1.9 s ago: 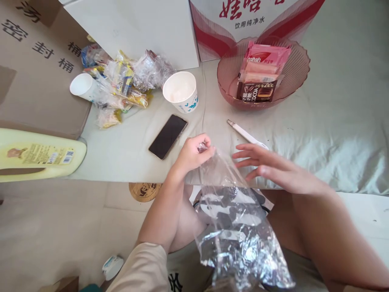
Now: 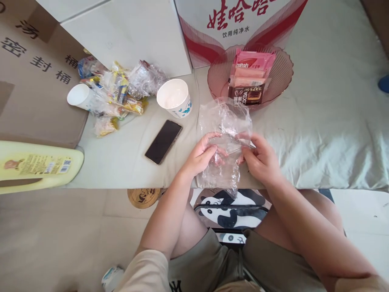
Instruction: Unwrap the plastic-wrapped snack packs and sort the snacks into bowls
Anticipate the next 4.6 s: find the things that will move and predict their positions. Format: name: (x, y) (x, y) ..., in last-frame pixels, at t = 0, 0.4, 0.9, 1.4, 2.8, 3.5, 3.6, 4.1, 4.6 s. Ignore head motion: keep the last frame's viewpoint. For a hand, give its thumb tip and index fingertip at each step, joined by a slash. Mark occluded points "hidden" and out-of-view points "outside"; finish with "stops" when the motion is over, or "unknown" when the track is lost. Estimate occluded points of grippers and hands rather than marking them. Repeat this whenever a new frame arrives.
clear plastic bag: (225, 142) (231, 168) (231, 166) (228, 165) (224, 149) (228, 148) (228, 147) (228, 155) (224, 145)
left hand: (222, 148)/(222, 138) (213, 148)/(214, 148) (202, 132)/(210, 148) (213, 142)/(210, 150) (211, 142)/(204, 129) (215, 143)/(209, 141) (213, 141)/(208, 140) (203, 144)/(206, 154) (198, 139)/(197, 140)
right hand: (240, 149)/(237, 142) (247, 148)/(242, 154) (247, 148)/(240, 153) (247, 142)/(240, 153) (239, 146)/(251, 124) (239, 143)/(244, 146) (240, 142)/(242, 144) (257, 141)/(243, 157) (233, 150)/(240, 140)

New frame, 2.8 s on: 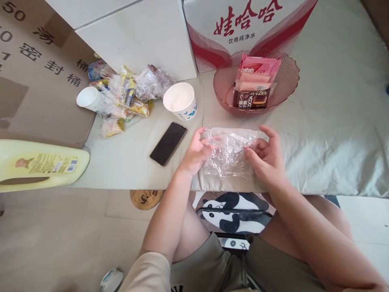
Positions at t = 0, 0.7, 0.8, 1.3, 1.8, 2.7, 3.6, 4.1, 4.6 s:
left hand: (217, 145)/(210, 132) (221, 146)/(215, 143) (219, 144)/(213, 143) (209, 147)/(212, 157) (204, 142)/(203, 142) (225, 156)/(223, 152) (202, 137)/(205, 145) (200, 147)/(197, 156) (185, 150)/(187, 158)
right hand: (245, 149)/(257, 128) (245, 146)/(249, 149) (246, 145)/(247, 147) (264, 145)/(249, 160) (239, 153)/(245, 143) (231, 161)/(233, 144) (228, 156)/(232, 154) (172, 102)/(173, 98) (143, 96)/(144, 92)

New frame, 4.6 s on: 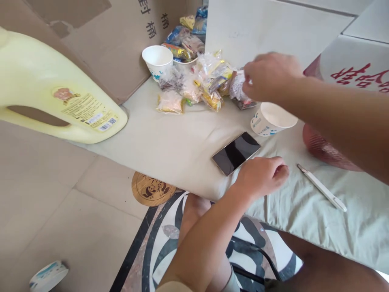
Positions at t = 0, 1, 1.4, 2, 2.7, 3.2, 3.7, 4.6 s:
clear plastic snack bag: (213, 75) (320, 135) (337, 157) (355, 199) (326, 173) (293, 159) (301, 161) (297, 164)
bunch of yellow and pink snack packets: (215, 76) (320, 143) (332, 163) (350, 198) (328, 173) (294, 157) (301, 160) (298, 163)
white utility knife: (322, 188) (322, 188) (322, 188) (322, 188) (326, 184) (330, 181) (339, 179) (359, 181)
left hand: (286, 169)/(280, 178) (283, 170)/(277, 179) (365, 194)/(334, 171) (355, 212)/(334, 183) (365, 185)/(325, 164) (322, 166)/(295, 146) (334, 175)/(302, 148) (326, 174)/(297, 152)
right hand: (238, 89)/(246, 87) (323, 157)/(350, 138) unknown

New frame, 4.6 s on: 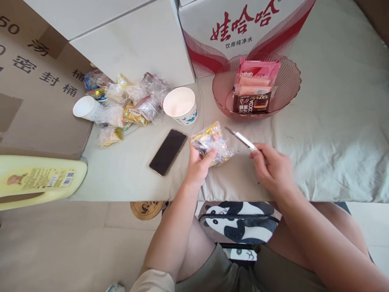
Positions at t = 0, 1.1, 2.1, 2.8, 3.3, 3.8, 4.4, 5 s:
clear plastic snack bag: (211, 144) (227, 153) (220, 170) (212, 166) (215, 186) (215, 168) (202, 171) (199, 183)
bunch of yellow and pink snack packets: (210, 144) (221, 153) (221, 160) (225, 158) (236, 159) (241, 165) (268, 163) (259, 98)
left hand: (217, 150)/(204, 135) (212, 146)/(195, 136) (197, 154)/(184, 141) (195, 153)/(183, 152) (181, 156)/(170, 149) (179, 149)/(172, 144) (160, 150)/(151, 147) (167, 155)/(160, 143)
right hand: (254, 152)/(247, 152) (267, 150)/(263, 151) (237, 203)/(238, 208) (225, 172)/(221, 145) (222, 175)/(225, 153) (248, 159)/(219, 157) (272, 165)/(243, 154) (250, 96)/(244, 96)

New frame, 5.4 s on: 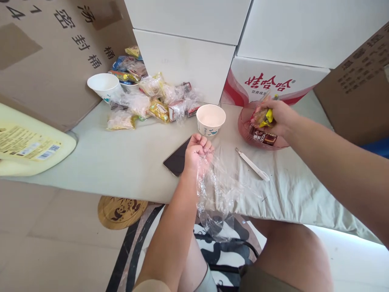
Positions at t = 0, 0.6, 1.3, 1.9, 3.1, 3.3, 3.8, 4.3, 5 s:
clear plastic snack bag: (222, 191) (222, 190) (229, 202) (272, 182) (255, 172) (255, 172) (250, 171) (255, 177) (271, 204)
bunch of yellow and pink snack packets: (265, 117) (252, 120) stops
left hand: (205, 155)/(198, 142) (204, 156)/(197, 143) (216, 160)/(207, 149) (238, 160)/(234, 152) (220, 147)/(213, 144) (224, 153)/(220, 148) (219, 148)/(215, 151) (221, 145)/(218, 150) (228, 147)/(220, 152)

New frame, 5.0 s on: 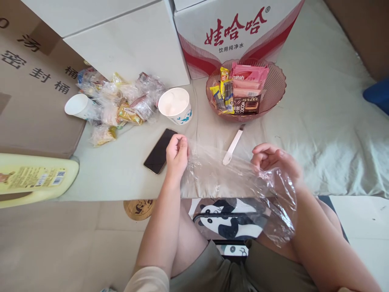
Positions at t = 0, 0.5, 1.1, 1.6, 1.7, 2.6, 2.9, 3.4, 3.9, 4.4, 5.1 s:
clear plastic snack bag: (246, 187) (251, 217) (259, 209) (252, 190) (241, 182) (225, 177) (223, 177) (226, 170) (224, 175) (228, 167) (227, 152)
left hand: (187, 137)/(187, 143) (204, 145)/(203, 150) (205, 153)/(206, 132) (207, 147)/(205, 136) (189, 134)/(199, 128) (215, 158)/(217, 151) (218, 158)/(218, 151) (213, 153)/(209, 153) (207, 146)/(210, 157) (216, 154)/(210, 138) (215, 155)/(212, 139)
right hand: (275, 150)/(254, 154) (243, 170)/(228, 156) (260, 156)/(245, 161) (251, 158)/(246, 158) (246, 159)/(245, 158) (238, 160)/(239, 162) (237, 159)/(236, 160) (249, 156)/(246, 162) (244, 155)/(246, 142) (257, 148)/(255, 135) (238, 158)/(243, 161)

